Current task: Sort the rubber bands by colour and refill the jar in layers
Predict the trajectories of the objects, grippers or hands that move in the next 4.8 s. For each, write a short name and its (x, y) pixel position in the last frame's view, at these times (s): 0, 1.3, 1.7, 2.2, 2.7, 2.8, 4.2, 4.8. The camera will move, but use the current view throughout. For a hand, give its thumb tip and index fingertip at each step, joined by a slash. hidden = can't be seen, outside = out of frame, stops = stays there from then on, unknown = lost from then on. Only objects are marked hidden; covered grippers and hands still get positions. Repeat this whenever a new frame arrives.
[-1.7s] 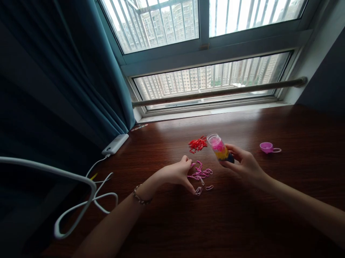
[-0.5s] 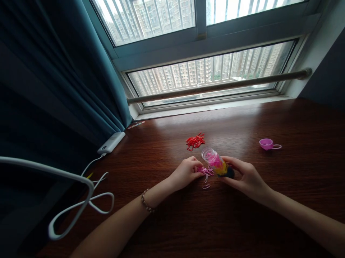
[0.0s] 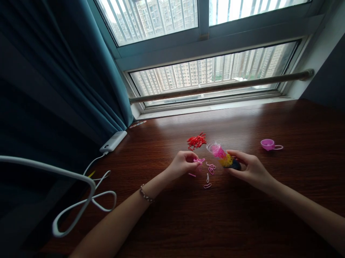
clear jar with layered rubber bands: (223, 157) (219, 167) (221, 160) (221, 164) (219, 177) (219, 175) (181, 145) (183, 147)
bunch of pink rubber bands: (199, 162) (204, 157) (211, 171) (211, 171) hidden hidden (199, 165) (191, 171)
left hand: (202, 164)/(200, 164) (197, 157)/(203, 154) (201, 160)/(205, 150) (207, 168)/(211, 156) (215, 187)/(218, 177) (214, 182)/(217, 171) (184, 150)/(181, 141) (186, 151)/(183, 142)
right hand: (228, 169)/(224, 153) (225, 180)/(218, 162) (227, 173)/(221, 156) (226, 178)/(220, 160) (225, 191)/(215, 170) (225, 190)/(216, 167) (202, 167)/(201, 170) (192, 171)/(195, 172)

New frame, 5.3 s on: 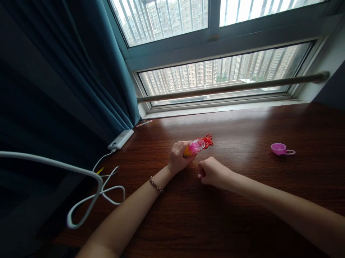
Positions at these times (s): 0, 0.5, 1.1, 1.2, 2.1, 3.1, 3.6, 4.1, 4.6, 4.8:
clear jar with layered rubber bands: (194, 148) (194, 148) (200, 152) (200, 153) (200, 157) (223, 134) (270, 129) stops
bunch of pink rubber bands: (200, 175) (212, 171) (211, 150) (210, 150) hidden hidden hidden hidden hidden hidden
left hand: (195, 153)/(192, 143) (195, 154)/(193, 144) (199, 157)/(199, 147) (200, 158)/(199, 147) (203, 162)/(201, 149) (207, 163)/(196, 142) (205, 159)/(204, 145) (198, 153)/(196, 141) (205, 147)/(197, 138) (209, 152)/(210, 144)
right hand: (203, 174)/(203, 175) (214, 173)/(214, 174) (210, 150)/(210, 150) (211, 149)/(211, 148) (208, 159)/(200, 141) (221, 135)/(224, 127) (264, 129)/(272, 125) (266, 126)/(288, 109) (205, 137)/(204, 133) (208, 147)/(204, 146)

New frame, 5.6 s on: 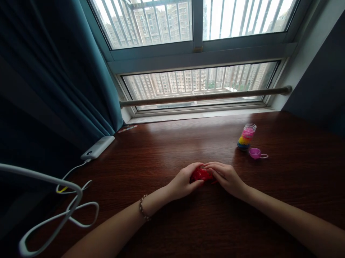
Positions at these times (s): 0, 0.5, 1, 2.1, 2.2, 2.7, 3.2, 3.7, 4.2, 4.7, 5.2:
clear jar with layered rubber bands: (246, 137) (246, 137) (246, 137) (223, 168) (221, 171) (222, 170) (218, 175) (217, 178) stops
bunch of red rubber bands: (202, 174) (201, 180) (200, 179) (201, 179) (200, 180) (201, 180) (199, 180) (201, 182) (199, 183) (198, 183) (201, 184)
left hand: (203, 182)/(205, 164) (198, 172)/(201, 164) (179, 149)/(180, 153) (196, 189)/(194, 175) (198, 191)/(195, 178) (193, 179)/(195, 179) (197, 177)/(200, 178) (199, 178)/(202, 180) (202, 178)/(203, 175) (201, 176)/(203, 171) (203, 179)/(203, 178)
right hand: (211, 171)/(203, 170) (211, 171)/(206, 175) (243, 136)/(265, 123) (224, 173)/(219, 160) (224, 175)/(219, 162) (225, 176)/(220, 162) (225, 180)/(214, 165) (224, 184)/(211, 169) stops

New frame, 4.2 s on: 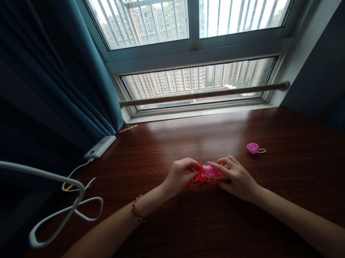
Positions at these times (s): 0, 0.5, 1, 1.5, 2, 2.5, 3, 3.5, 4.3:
clear jar with layered rubber bands: (216, 173) (216, 172) (215, 173) (218, 168) (217, 170) (220, 169) (222, 162) (221, 164) (215, 174)
left hand: (201, 172)/(202, 170) (200, 170)/(202, 166) (202, 173)/(202, 172) (193, 167)/(197, 164) (206, 183)/(208, 163) (201, 179)/(203, 157) (201, 188)/(196, 174) (197, 178)/(197, 178) (200, 173)/(199, 170)
right hand: (222, 178)/(210, 164) (222, 177)/(210, 163) (221, 179)/(209, 164) (222, 174)/(213, 158) (222, 177)/(211, 161) (223, 173)/(214, 158) (225, 167)/(218, 153) (223, 169)/(217, 154) (222, 179)/(209, 166)

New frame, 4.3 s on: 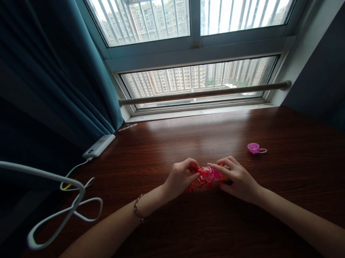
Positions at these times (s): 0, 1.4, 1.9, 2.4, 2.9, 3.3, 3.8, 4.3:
clear jar with layered rubber bands: (215, 174) (217, 174) (220, 169) (186, 149) (189, 153) (192, 155) (194, 160) (194, 159)
bunch of red rubber bands: (202, 178) (202, 179) (201, 175) (203, 176) (202, 174) (205, 171) stops
left hand: (200, 173)/(199, 170) (205, 190)/(204, 157) (207, 186)/(201, 156) (187, 159)/(182, 148) (187, 160)/(186, 149) (188, 162)/(188, 150) (190, 166)/(191, 153) (191, 166)/(191, 152)
right hand: (223, 179)/(209, 165) (220, 178)/(210, 164) (220, 175)/(218, 160) (204, 181)/(200, 169) (205, 176)/(202, 177) (212, 156)/(210, 155) (211, 160)/(211, 157) (212, 160)/(206, 159)

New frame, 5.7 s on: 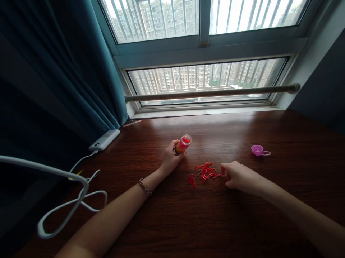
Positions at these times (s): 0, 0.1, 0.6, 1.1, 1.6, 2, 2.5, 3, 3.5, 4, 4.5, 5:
clear jar with layered rubber bands: (183, 145) (184, 146) (186, 147) (187, 147) (188, 149) (190, 152) (195, 160) (196, 158) (195, 160) (198, 162) (187, 144) (186, 142)
bunch of red rubber bands: (206, 173) (206, 174) (203, 170) (203, 168) (206, 168) (206, 168) (209, 166) (209, 165) (208, 167) stops
left hand: (186, 152)/(182, 143) (186, 153)/(182, 144) (186, 154)/(183, 144) (187, 154)/(184, 144) (188, 155)/(186, 145) (188, 157)/(189, 146) (194, 165)/(195, 153) (195, 166)/(195, 153) (195, 167)/(195, 154) (197, 169)/(196, 155) (189, 154)/(186, 144) (187, 152)/(185, 144)
right hand: (230, 184)/(224, 179) (228, 180)/(222, 179) (202, 188)/(192, 184) (204, 176)/(202, 180) (209, 169)/(207, 171) (211, 166)/(209, 166) (214, 161)/(216, 163) (218, 160)/(215, 154) (215, 164)/(211, 152) (211, 166)/(214, 148) (216, 161)/(213, 155) (216, 179)/(209, 163)

